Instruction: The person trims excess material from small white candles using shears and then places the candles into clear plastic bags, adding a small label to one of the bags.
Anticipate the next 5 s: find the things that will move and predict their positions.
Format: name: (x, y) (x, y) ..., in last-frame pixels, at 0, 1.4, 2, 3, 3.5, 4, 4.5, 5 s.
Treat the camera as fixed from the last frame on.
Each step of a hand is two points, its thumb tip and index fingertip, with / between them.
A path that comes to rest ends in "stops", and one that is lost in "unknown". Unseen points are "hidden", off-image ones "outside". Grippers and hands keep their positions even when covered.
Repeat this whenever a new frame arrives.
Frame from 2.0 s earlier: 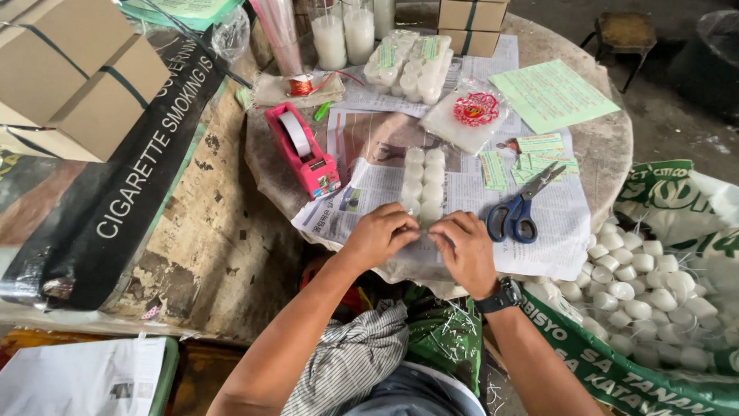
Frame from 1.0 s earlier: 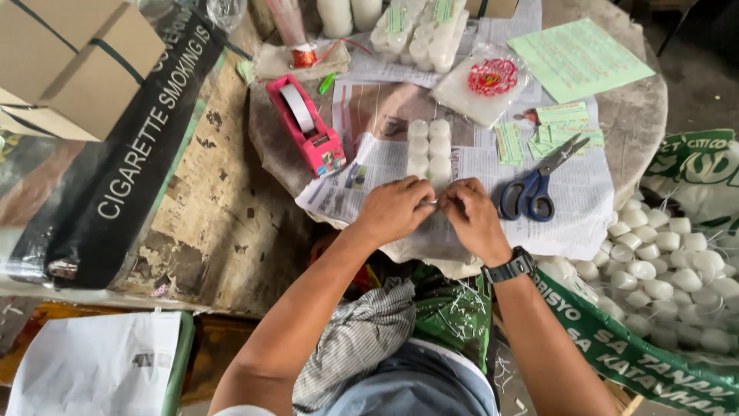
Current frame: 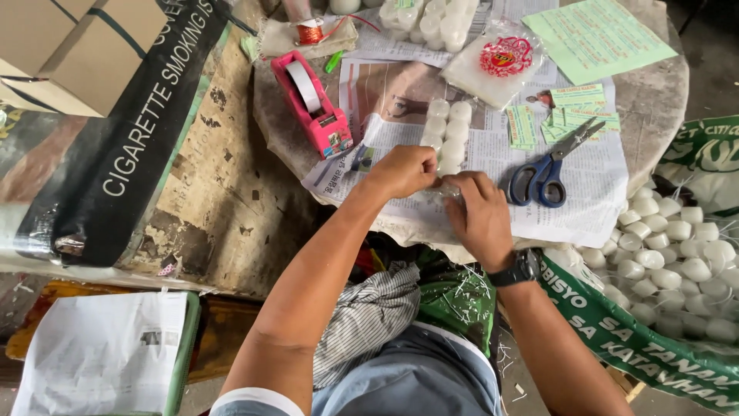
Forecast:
left hand: (433, 178)/(429, 175) (319, 101)/(317, 106) (317, 150)/(313, 150) (441, 190)/(441, 186) (441, 184)/(435, 180) (442, 179)/(436, 175) (442, 173)/(433, 172) (438, 161)/(425, 158)

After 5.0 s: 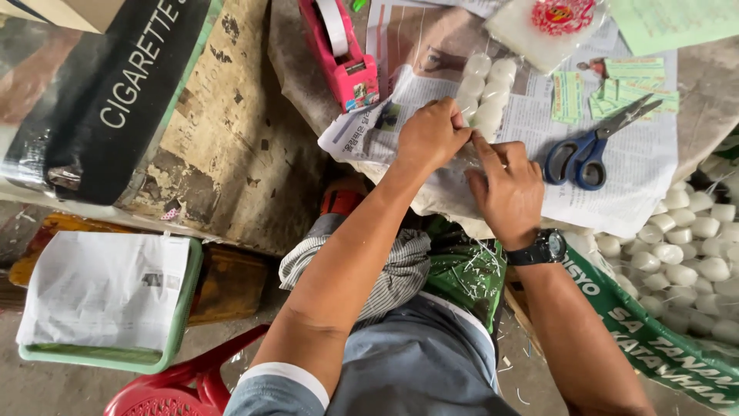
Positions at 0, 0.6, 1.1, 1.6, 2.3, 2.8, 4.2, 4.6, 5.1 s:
left hand: (470, 132)/(456, 127) (444, 173)/(454, 134) (458, 177)/(453, 135) (485, 167)/(470, 118) (341, 56)/(328, 73) (361, 84)/(356, 79) (473, 131)/(472, 125) (475, 125)/(468, 119) (475, 114)/(469, 105)
right hand: (470, 170)/(477, 142) (475, 176)/(478, 139) (496, 172)/(488, 133) (469, 180)/(489, 133) (466, 173)/(476, 132) (469, 171)/(480, 130) (465, 161)/(487, 136) (464, 163)/(489, 138) (466, 164)/(482, 129)

